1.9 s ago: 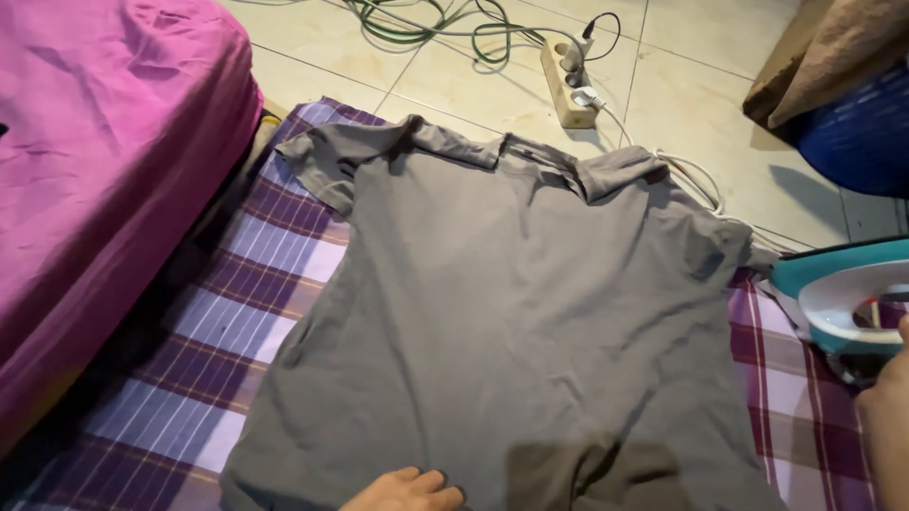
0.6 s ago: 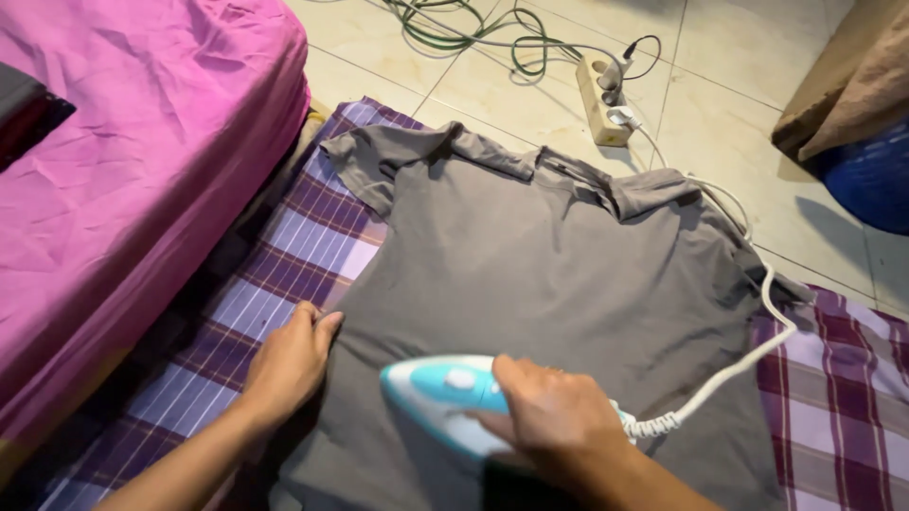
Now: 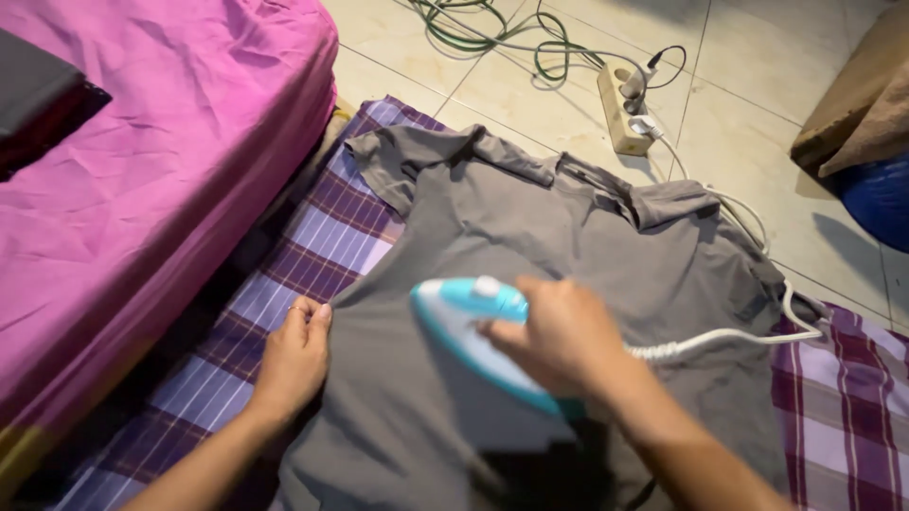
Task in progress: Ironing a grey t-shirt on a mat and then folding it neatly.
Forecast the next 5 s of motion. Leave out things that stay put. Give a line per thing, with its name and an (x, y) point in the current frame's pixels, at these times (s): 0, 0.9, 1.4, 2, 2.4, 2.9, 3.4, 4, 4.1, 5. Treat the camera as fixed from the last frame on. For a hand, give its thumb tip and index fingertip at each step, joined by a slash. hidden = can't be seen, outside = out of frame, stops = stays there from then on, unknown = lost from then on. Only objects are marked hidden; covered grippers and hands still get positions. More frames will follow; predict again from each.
teal and white iron: (508, 341) (466, 372) (666, 331) (682, 340) (688, 333) (720, 405) outside (778, 397) (766, 424) (703, 433)
left hand: (324, 306)/(321, 321) (321, 305)/(318, 317) (337, 314)/(322, 314) outside/(658, 502) outside outside (558, 379)/(549, 326) (559, 376)/(551, 323) (559, 375)/(550, 323) (504, 339)/(505, 313)
right hand: (481, 328)/(515, 304) (436, 357)/(484, 346) (654, 309)/(702, 306) (670, 316)/(713, 308) (678, 313)/(712, 298) (703, 396)/(737, 384) outside (769, 373)/(807, 368) (760, 409)/(795, 399) (683, 417)/(734, 411)

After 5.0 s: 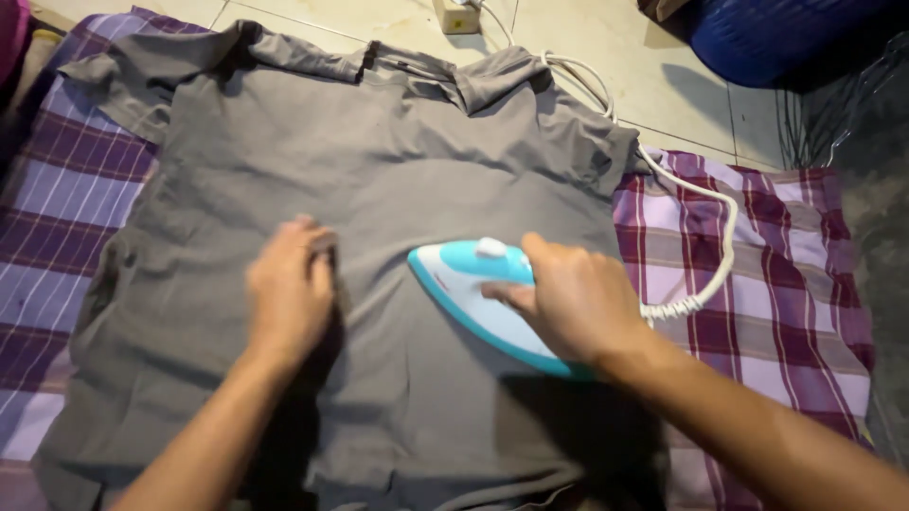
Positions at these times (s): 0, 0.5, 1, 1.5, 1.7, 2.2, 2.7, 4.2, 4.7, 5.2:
grey t-shirt: (376, 277) (376, 277) (376, 277) (376, 277) (376, 277) (387, 285) (388, 290) (427, 290) (445, 279) (441, 239)
teal and white iron: (508, 305) (459, 424) (663, 348) (840, 199) (834, 234) (847, 273) (828, 286) stops
left hand: (318, 264)/(314, 235) (217, 309)/(146, 262) (313, 323)/(284, 274) (526, 476)/(525, 424) (577, 490)/(599, 446) (630, 431)/(651, 402) (665, 363)/(662, 329) (436, 415)/(446, 376) (249, 354)/(257, 324) (219, 288)/(208, 268)
right hand: (482, 295)/(534, 276) (414, 445)/(455, 387) (621, 321)/(643, 290) (820, 227)/(842, 211) (797, 263)/(812, 250) (782, 313)/(792, 303) (808, 349)/(833, 344) outside/(908, 377) outside (905, 329)/(885, 328)

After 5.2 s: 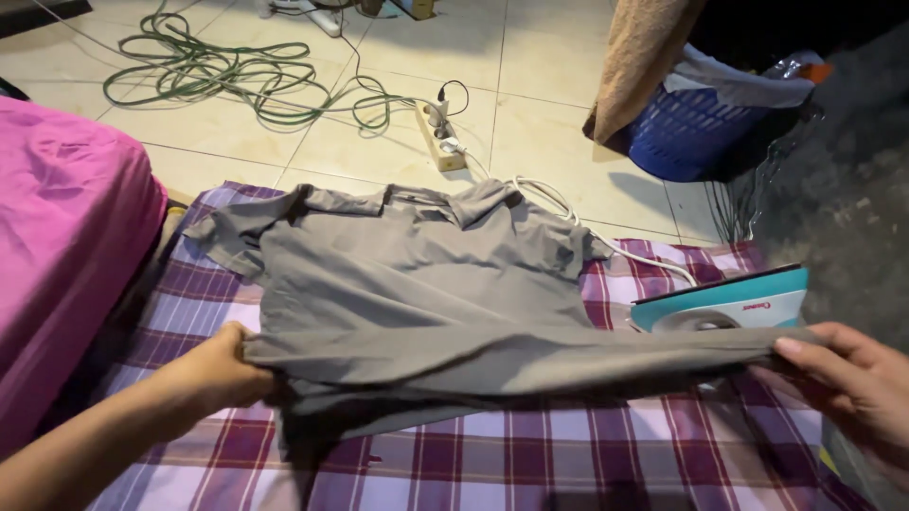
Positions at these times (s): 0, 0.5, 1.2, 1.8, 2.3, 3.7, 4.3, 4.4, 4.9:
grey t-shirt: (440, 319) (431, 326) (431, 326) (450, 119) (442, 219) (433, 310) (437, 297) stops
left hand: (273, 372)/(264, 359) (214, 374)/(221, 382) (109, 374)/(110, 372) (227, 85)/(232, 95) (121, 266)/(148, 273) (247, 344)/(230, 362) (289, 236)/(271, 249) (278, 234)/(267, 245) (272, 238)/(257, 245)
right hand: (795, 344)/(787, 346) (804, 355)/(807, 346) (832, 369)/(856, 389) (641, 119)/(627, 120) unknown

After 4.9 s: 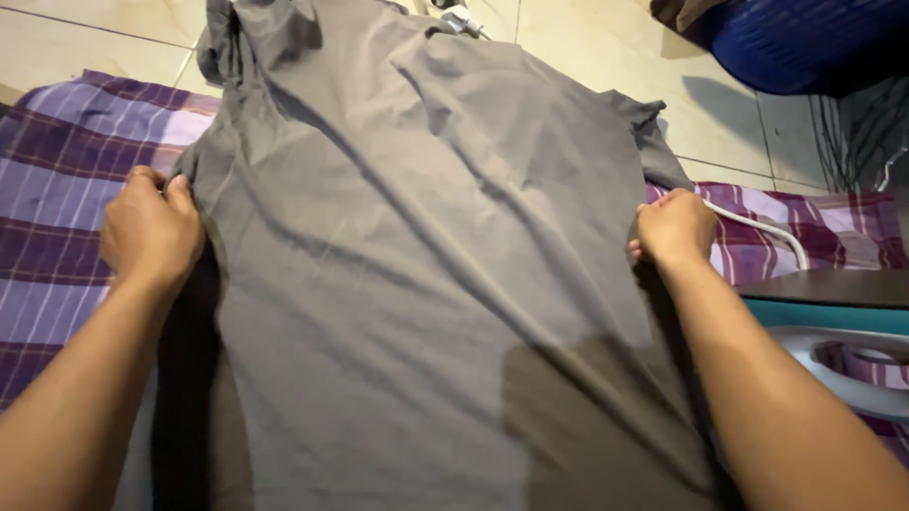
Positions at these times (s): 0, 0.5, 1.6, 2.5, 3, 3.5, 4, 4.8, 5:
grey t-shirt: (433, 263) (433, 272) (388, 290) stops
teal and white iron: (849, 348) (849, 348) (849, 348) (634, 339) (308, 460) (272, 322) (227, 259) (158, 443) outside
left hand: (183, 177)/(162, 186) (282, 234)/(295, 214) (303, 392)/(294, 335) (128, 378)/(95, 357) (55, 415)/(72, 424) (56, 411)/(78, 426) (42, 411)/(70, 420) (52, 476)/(52, 480) (35, 484)/(44, 487)
right hand: (647, 202)/(659, 214) (609, 240)/(615, 207) (785, 423)/(804, 434) (666, 349)/(692, 296) (284, 465)/(323, 412) (232, 308)/(281, 264) (175, 224)/(238, 196) (93, 455)/(174, 388) outside/(158, 477)

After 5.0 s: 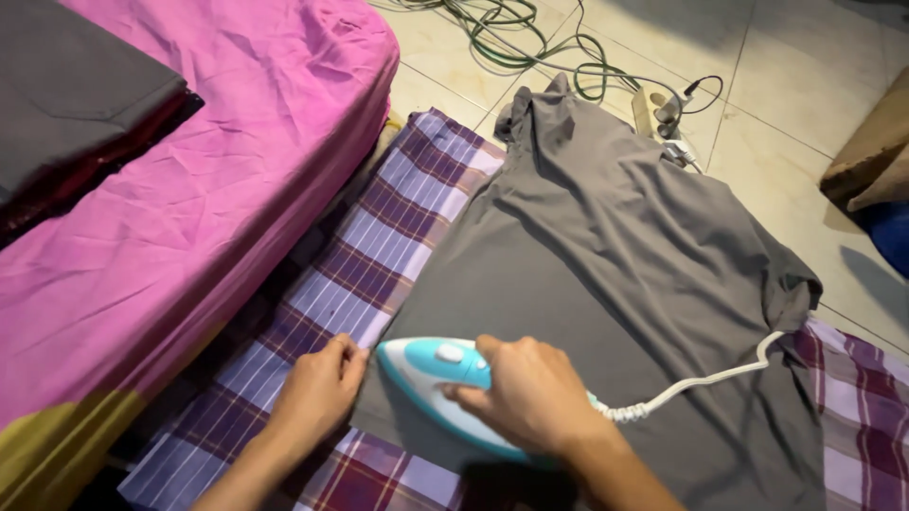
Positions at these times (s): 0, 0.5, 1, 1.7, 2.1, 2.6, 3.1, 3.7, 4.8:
teal and white iron: (472, 397) (489, 446) (645, 470) outside (755, 455) (691, 471) (652, 379) (614, 433) outside
left hand: (363, 351)/(354, 357) (378, 335)/(388, 305) (508, 434)/(514, 368) (510, 433)/(517, 368) (508, 430)/(512, 365) (477, 411)/(485, 358) (452, 410)/(458, 353) (439, 395)/(438, 342) (465, 348)/(469, 304)
right hand: (446, 395)/(487, 372) (445, 453)/(483, 427) (608, 455)/(651, 442) outside (726, 430)/(774, 431) (674, 484)/(682, 448) (627, 356)/(671, 358) (564, 409)/(608, 409) outside

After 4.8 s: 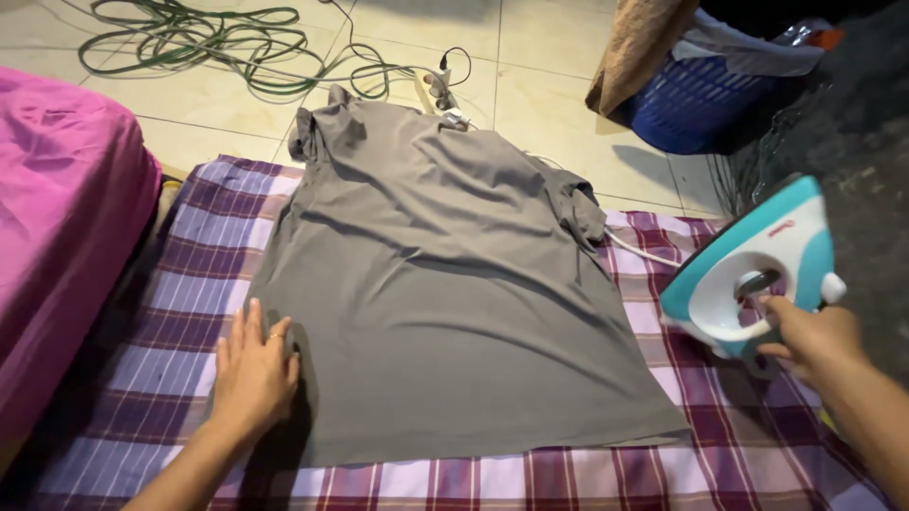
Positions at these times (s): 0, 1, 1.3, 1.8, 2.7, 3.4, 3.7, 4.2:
grey t-shirt: (447, 284) (475, 283) (482, 287) (498, 283) (466, 337) (440, 368) (464, 361) (473, 351)
teal and white iron: (753, 273) (740, 322) stops
left hand: (293, 360)/(281, 319) (351, 334)/(343, 331) (436, 396)/(418, 392) (481, 413)/(467, 403) (331, 354)/(340, 338) (329, 286)/(325, 279) (469, 232)/(463, 216) (490, 231)/(477, 224)
right hand: (761, 304)/(777, 321) (689, 386)/(725, 407) (647, 380)/(641, 382) (500, 375)/(499, 337) (558, 391)/(544, 321) (603, 394)/(602, 392) (616, 407)/(613, 405) (625, 438)/(618, 413)

